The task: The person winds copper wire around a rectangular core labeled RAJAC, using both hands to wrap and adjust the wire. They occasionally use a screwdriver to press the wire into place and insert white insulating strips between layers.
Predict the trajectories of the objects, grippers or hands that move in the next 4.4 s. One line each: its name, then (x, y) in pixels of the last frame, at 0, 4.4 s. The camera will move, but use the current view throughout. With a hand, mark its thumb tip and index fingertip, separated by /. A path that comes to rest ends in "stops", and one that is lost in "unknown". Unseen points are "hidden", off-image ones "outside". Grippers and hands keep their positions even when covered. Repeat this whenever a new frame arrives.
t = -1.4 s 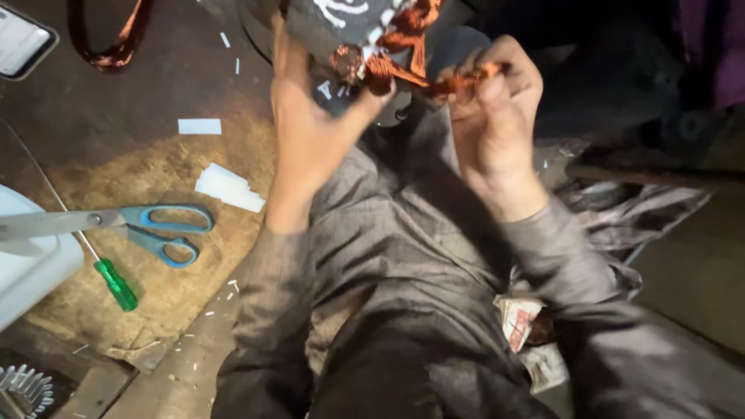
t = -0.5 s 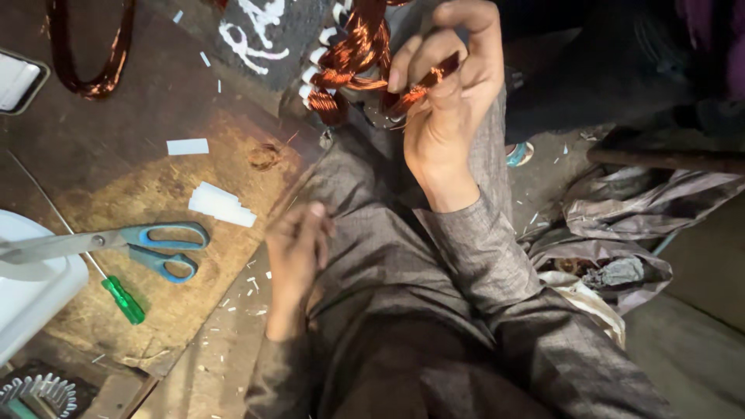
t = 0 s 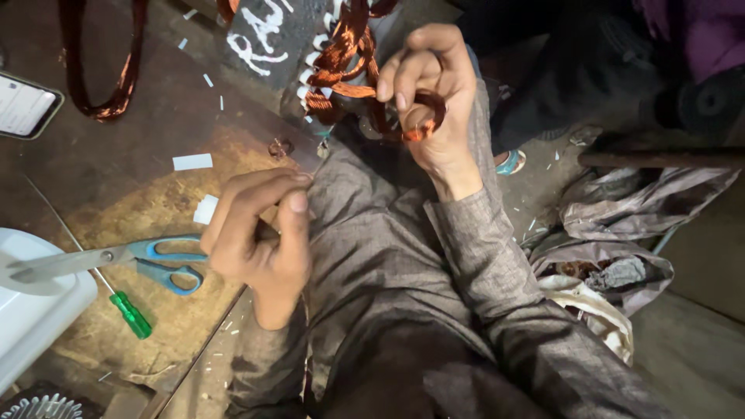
left hand: (291, 183)/(287, 179) (137, 92)/(148, 116)
right hand: (418, 120)/(415, 43) (341, 154)/(361, 155)

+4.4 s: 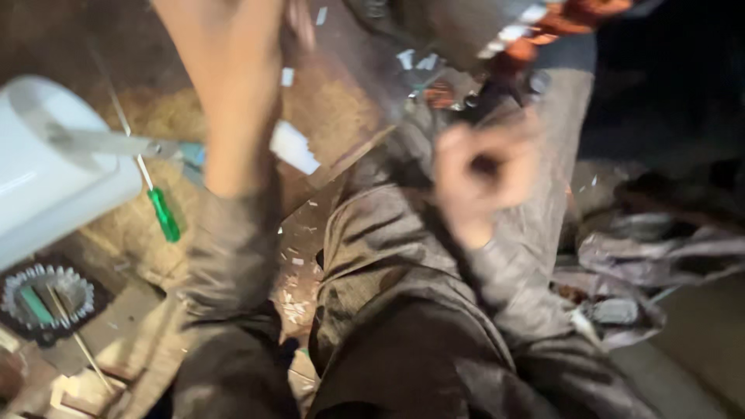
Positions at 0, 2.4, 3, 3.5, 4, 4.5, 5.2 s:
dark stator core labeled RAJAC: (477, 21) (477, 21) outside outside outside outside outside
copper wire coil: hidden hidden (428, 37) (438, 16) (441, 27) (466, 29) (471, 36)

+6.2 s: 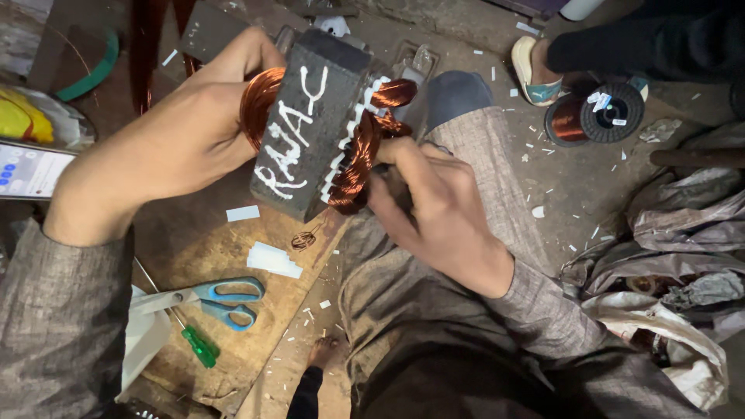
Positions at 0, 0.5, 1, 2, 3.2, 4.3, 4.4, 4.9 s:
dark stator core labeled RAJAC: (312, 126) (315, 124) (324, 105) (328, 123) (322, 150) (327, 138) (326, 136) (328, 120)
left hand: (288, 135)/(292, 117) (276, 150)/(280, 127) (310, 110)/(299, 94) (304, 134)/(298, 113) (288, 141)/(269, 114) (292, 146)/(288, 119) (290, 147)/(279, 124) (281, 155)/(278, 131)
right hand: (377, 178)/(380, 161) (375, 189)/(379, 174) (377, 145)/(382, 119) (380, 166)/(385, 151) (371, 182)/(390, 170) (380, 171)/(413, 187) (381, 168)/(407, 183) (393, 183)/(406, 166)

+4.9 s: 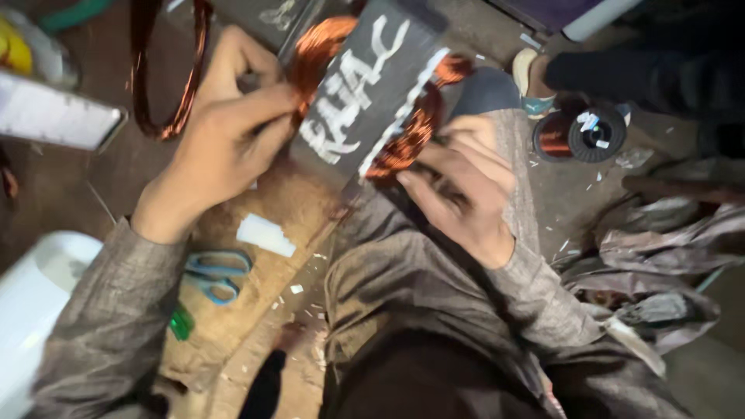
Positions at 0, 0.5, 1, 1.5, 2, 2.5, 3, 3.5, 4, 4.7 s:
dark stator core labeled RAJAC: (372, 87) (374, 102) (374, 102) (374, 102) (374, 102) (334, 106) (345, 89) (350, 85) (357, 93) (353, 86)
copper wire coil: (410, 137) (420, 126) (420, 126) (420, 126) (420, 126) (420, 126) (420, 126) (420, 126) (409, 124) (398, 119)
white insulating strip: hidden (292, 243) (361, 241) (406, 249) (407, 148) hidden hidden hidden hidden hidden
left hand: (297, 124)/(299, 96) (234, 266)/(228, 262) (366, 244)/(363, 240) (401, 262)/(392, 250) (352, 216)/(267, 102) (354, 182)/(303, 109) (363, 174)/(305, 81) (348, 150)/(302, 73) (324, 69)/(323, 55) (322, 63)/(311, 41)
right hand: (407, 168)/(424, 153) (325, 262)/(304, 249) (383, 245)/(375, 229) (416, 247)/(417, 238) (425, 157)/(433, 145) (394, 160)/(406, 152) (395, 148)/(401, 141) (388, 165)/(394, 144) (406, 157)/(419, 120) (410, 143)/(413, 115)

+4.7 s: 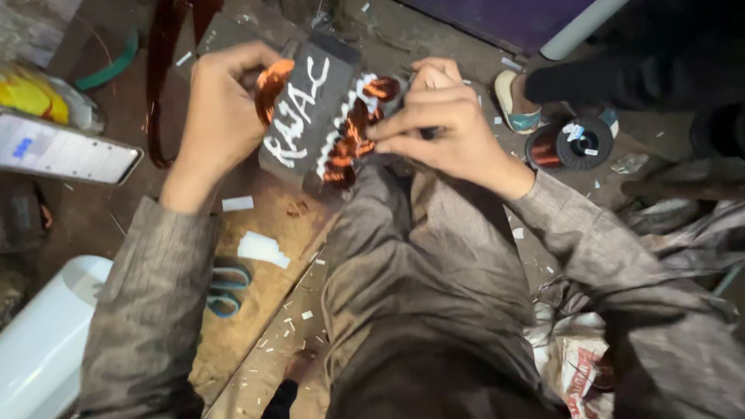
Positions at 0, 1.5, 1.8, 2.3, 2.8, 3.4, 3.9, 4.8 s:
dark stator core labeled RAJAC: (314, 111) (312, 108) (304, 118) (307, 127) (313, 110) (316, 110) stops
copper wire coil: (353, 134) (350, 127) (341, 135) (339, 150) (354, 131) (351, 133) stops
left hand: (299, 97)/(288, 80) (286, 103)/(290, 71) (284, 107)/(293, 71) (282, 120)/(289, 109) (302, 126)/(289, 100) (296, 158)/(294, 122) (207, 78)/(197, 74) (267, 124)/(257, 121)
right hand: (377, 157)/(376, 133) (356, 124)/(376, 69) (355, 136)/(374, 80) (360, 141)/(372, 93) (364, 148)/(380, 81) (365, 142)/(382, 66) (360, 144)/(378, 76) (380, 130)/(407, 79)

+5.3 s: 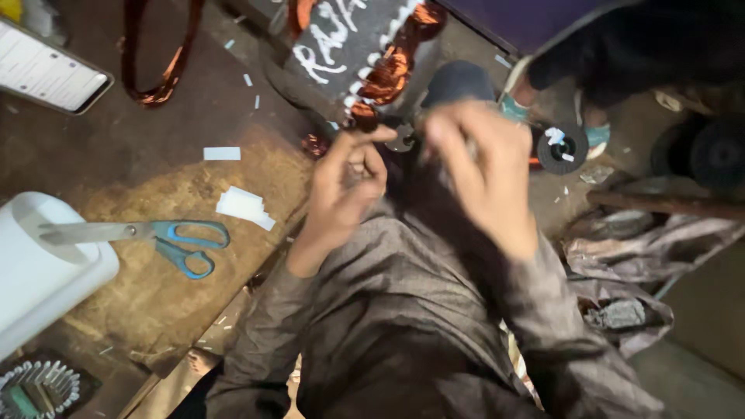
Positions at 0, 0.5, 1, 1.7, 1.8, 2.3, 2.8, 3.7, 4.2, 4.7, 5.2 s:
dark stator core labeled RAJAC: (349, 41) (349, 41) (349, 41) (349, 41) (349, 41) (349, 41) (349, 41) (349, 41) (350, 30) (344, 52) (311, 52)
copper wire coil: (389, 72) (389, 72) (389, 72) (389, 72) (389, 72) (389, 72) (389, 72) (389, 72) (383, 44) (357, 61) (322, 51)
left hand: (384, 169)/(386, 116) (406, 196)/(398, 115) (381, 184)/(400, 118) (388, 142)/(393, 114) (386, 141)/(393, 125) (382, 141)/(389, 133) (374, 183)/(331, 143) outside outside (330, 16)/outside (198, 58)/outside
right hand: (418, 126)/(420, 123) (400, 133)/(410, 127) (405, 134)/(412, 127) (395, 129)/(412, 122) (388, 132)/(411, 126) (395, 110)/(396, 121) (402, 117)/(407, 107) (438, 109)/(399, 106) (484, 60)/(446, 61) (444, 179)/(416, 132) (351, 204)/(364, 192)

